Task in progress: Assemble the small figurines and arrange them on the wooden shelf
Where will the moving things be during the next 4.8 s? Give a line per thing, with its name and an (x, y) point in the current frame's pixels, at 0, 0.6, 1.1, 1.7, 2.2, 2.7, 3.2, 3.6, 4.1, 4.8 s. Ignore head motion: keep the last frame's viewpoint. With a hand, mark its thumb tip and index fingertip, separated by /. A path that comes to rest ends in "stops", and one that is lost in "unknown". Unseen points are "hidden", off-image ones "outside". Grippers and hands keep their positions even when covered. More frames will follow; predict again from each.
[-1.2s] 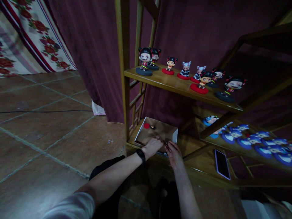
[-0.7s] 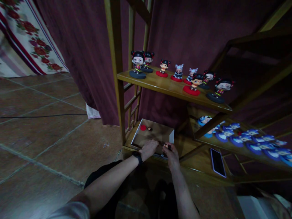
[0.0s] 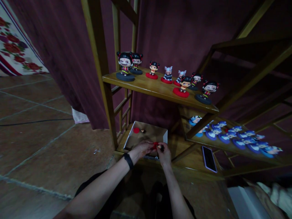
small black-haired figurine: (160, 147) (159, 148) (156, 149) (157, 144) (157, 145) (156, 145) (155, 148) (155, 155) (154, 166) (155, 167)
round red figurine base: (155, 146) (153, 148) (152, 151) (155, 148) (153, 147) (154, 149) (154, 152) (154, 160) (153, 172) (151, 173)
left hand: (156, 146)/(155, 145) (156, 144)/(154, 146) (154, 147)/(153, 147) (156, 146)/(155, 144) (157, 147)/(155, 146) (156, 147)/(154, 145) (156, 149)/(153, 147) (155, 158)/(152, 154) (156, 171)/(152, 164) (157, 172)/(155, 164)
right hand: (159, 148)/(159, 144) (158, 149)/(157, 145) (156, 151)/(154, 145) (159, 146)/(159, 144) (156, 147)/(157, 148) (157, 148)/(157, 148) (156, 150)/(157, 150) (158, 159)/(158, 159) (156, 170)/(157, 169) (155, 172)/(156, 169)

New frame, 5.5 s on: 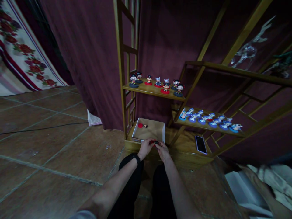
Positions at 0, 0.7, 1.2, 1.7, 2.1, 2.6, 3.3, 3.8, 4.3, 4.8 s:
left hand: (155, 144)/(156, 142) (152, 147)/(156, 143) (151, 146)/(155, 143) (154, 145)/(153, 145) (154, 146)/(152, 146) (154, 147)/(152, 146) (154, 146)/(152, 145) (153, 145)/(151, 144) stops

